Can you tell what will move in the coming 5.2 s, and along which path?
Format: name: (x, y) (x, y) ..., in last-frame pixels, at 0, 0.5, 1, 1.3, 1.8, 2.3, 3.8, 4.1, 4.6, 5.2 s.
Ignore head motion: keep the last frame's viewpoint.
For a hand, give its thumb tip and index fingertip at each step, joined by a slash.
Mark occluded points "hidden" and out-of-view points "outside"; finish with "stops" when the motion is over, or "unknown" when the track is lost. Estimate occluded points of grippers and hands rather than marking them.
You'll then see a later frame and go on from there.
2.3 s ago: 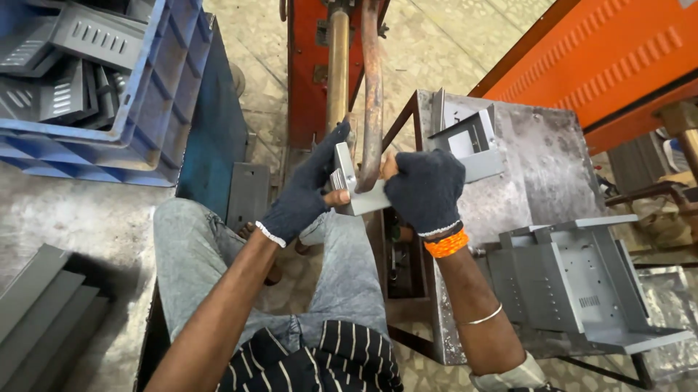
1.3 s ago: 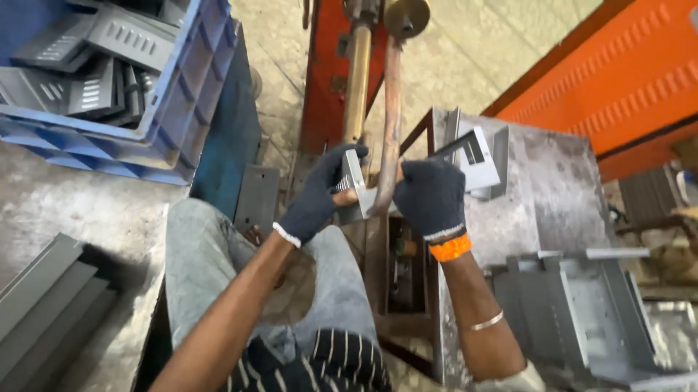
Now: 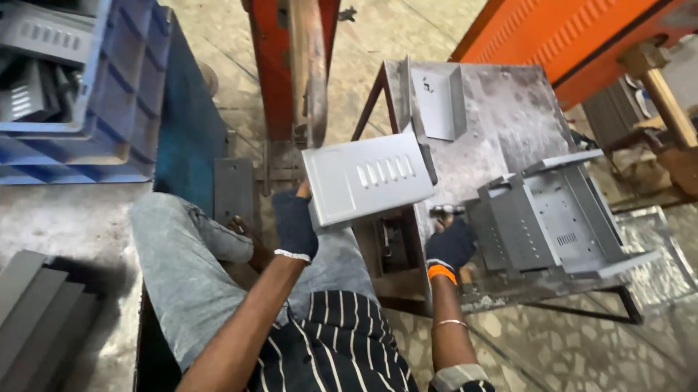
grey sheet-metal enclosure with louvered end: (365, 180) (365, 177) (361, 173) (358, 177) (271, 172) (236, 130) (244, 123) (247, 123) (254, 127) (258, 110)
ball-peen hammer with wooden handle: (452, 237) (377, 278) (375, 250) (440, 229) stops
left hand: (310, 180)/(311, 194) (310, 182)/(313, 199) (313, 182)/(314, 198) (312, 177)/(310, 197) (298, 143)/(276, 157) (275, 109)/(261, 105) (290, 129)/(273, 132) (287, 128)/(273, 131) (295, 134)/(280, 137) (300, 104)/(289, 109)
right hand: (437, 229)/(453, 228) (353, 278)/(370, 264) (361, 238)/(360, 237) (434, 218)/(448, 211) (365, 179)/(370, 143) (324, 149)/(328, 111) (319, 163)/(339, 109) (323, 163)/(339, 113) (318, 167)/(337, 118) (357, 144)/(353, 111)

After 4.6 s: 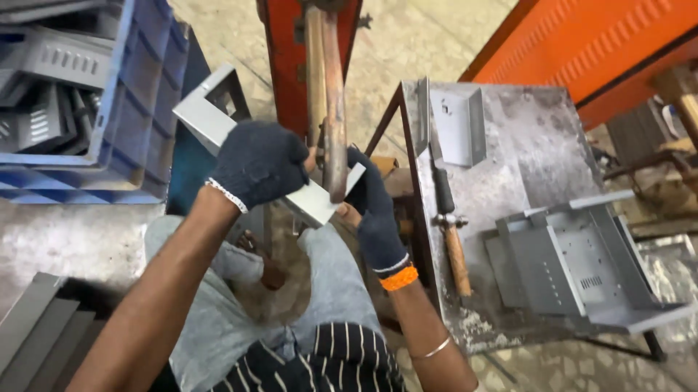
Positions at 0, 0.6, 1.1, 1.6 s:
grey sheet-metal enclosure with louvered end: (267, 158) (273, 138) (279, 154) (348, 259)
left hand: (309, 165)/(293, 166) (316, 133)/(304, 136) (318, 150)/(303, 150) (406, 262)/(377, 276)
right hand: (332, 202)/(354, 150) (373, 176)/(370, 143) (362, 188)/(354, 156) (463, 219)/(445, 244)

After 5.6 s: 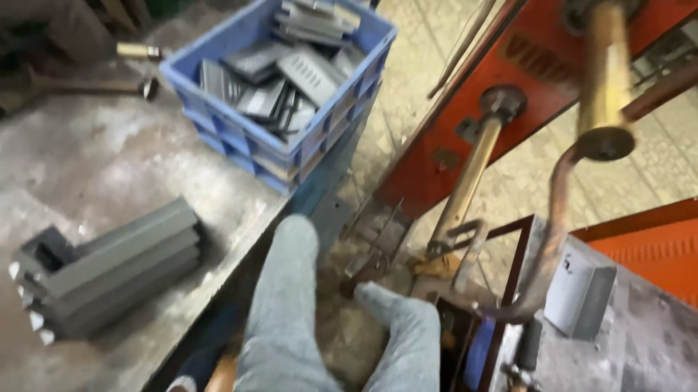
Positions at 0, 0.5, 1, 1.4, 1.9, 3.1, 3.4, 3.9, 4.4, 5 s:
grey perforated sheet-metal chassis: (109, 250) (109, 250) (96, 216) (247, 121) (376, 143) (576, 300) (517, 280) (515, 295) (517, 287) (536, 257)
small grey louvered metal panel: (311, 74) (311, 74) (311, 74) (311, 74) (321, 73) (403, 235) (397, 219) (430, 281) (435, 272) (464, 246)

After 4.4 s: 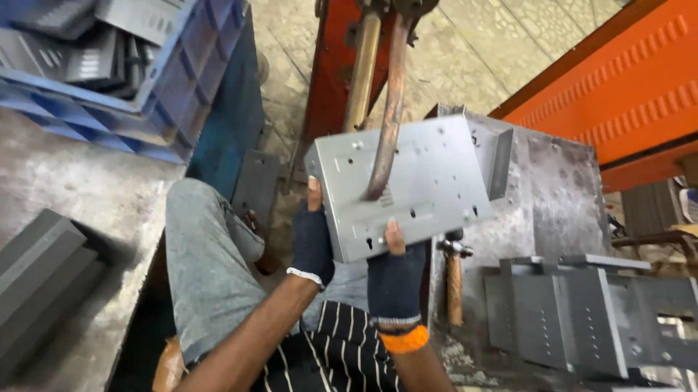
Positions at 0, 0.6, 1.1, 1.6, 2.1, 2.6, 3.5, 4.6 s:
grey perforated sheet-metal chassis: (401, 185) (405, 148) (404, 135) (410, 139) (397, 153) (391, 158) (390, 148) (388, 154)
small grey louvered metal panel: (322, 201) (332, 165) (330, 155) (336, 163) (344, 208) (355, 223) (369, 221) (365, 222)
left hand: (314, 184)/(329, 188) (361, 226)/(311, 149) (363, 216)/(348, 160) (364, 218)/(328, 145) (319, 153)/(314, 129) (328, 181)/(341, 170) stops
right hand: (393, 224)/(407, 208) (406, 181)/(413, 169) (402, 187)/(408, 179) (403, 187)/(411, 181) (417, 189)/(422, 175) (419, 182)/(426, 172) (375, 353)/(369, 326) (366, 310)/(365, 317)

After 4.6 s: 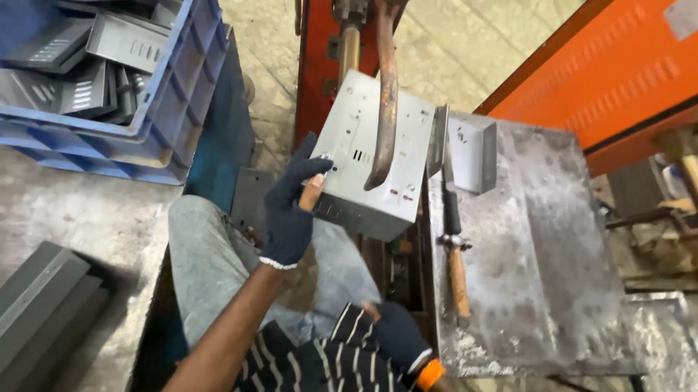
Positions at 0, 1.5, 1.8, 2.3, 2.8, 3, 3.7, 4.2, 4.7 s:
grey perforated sheet-metal chassis: (373, 152) (405, 146) (403, 148) (405, 143) (387, 142) (394, 140) (355, 137) (343, 126) (370, 162)
small grey louvered metal panel: (358, 217) (376, 219) (379, 222) (397, 214) (393, 215) (392, 215) (344, 211) (321, 202) (330, 214)
left hand: (319, 184)/(328, 171) (337, 185)/(352, 174) (342, 183)/(357, 178) (368, 197)/(369, 162) (363, 209)/(351, 175) (361, 207)/(356, 197) (301, 196)/(305, 187) (282, 180)/(280, 165) (328, 195)/(309, 168)
right hand: (369, 308)/(370, 316) (435, 172)/(437, 161) (434, 171)/(437, 160) (440, 156)/(439, 144) (423, 153)/(425, 138) (426, 150)/(427, 139) (389, 153)/(397, 139) (384, 154)/(390, 142) (399, 187)/(390, 177)

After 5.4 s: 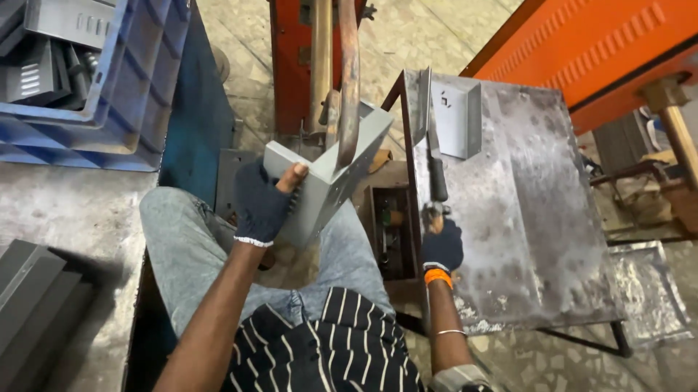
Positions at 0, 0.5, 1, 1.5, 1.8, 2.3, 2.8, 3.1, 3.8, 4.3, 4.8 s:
ball-peen hammer with wooden handle: (438, 234) (357, 232) (398, 267) (385, 247) (385, 222) (452, 256) (456, 272) (456, 272) hidden hidden hidden
grey perforated sheet-metal chassis: (340, 163) (340, 185) (359, 175) (312, 121) (328, 125) (314, 136) (355, 204) (345, 208) (383, 178) (389, 178) (383, 163)
small grey louvered metal panel: (294, 196) (298, 207) (299, 202) (263, 171) (284, 173) (266, 185) (299, 199) (296, 176) (306, 178) (308, 185) (303, 167)
left hand: (304, 159)/(288, 180) (300, 159)/(287, 194) (273, 180)/(292, 176) (238, 170)/(271, 158) (238, 182)/(271, 159) (246, 178)/(269, 155) (278, 180)/(278, 166) (303, 172)/(292, 137) (322, 197)/(298, 128) (324, 204)/(305, 137) (320, 185)/(299, 122)
right hand: (428, 229)/(436, 230) (335, 226)/(337, 240) (382, 272)/(390, 257) (371, 249)/(380, 237) (381, 232)/(389, 202) (442, 247)/(445, 233) (407, 169)/(407, 153) (339, 158)/(345, 174) (352, 163)/(364, 185) (352, 167)/(365, 193) (358, 163)/(364, 173)

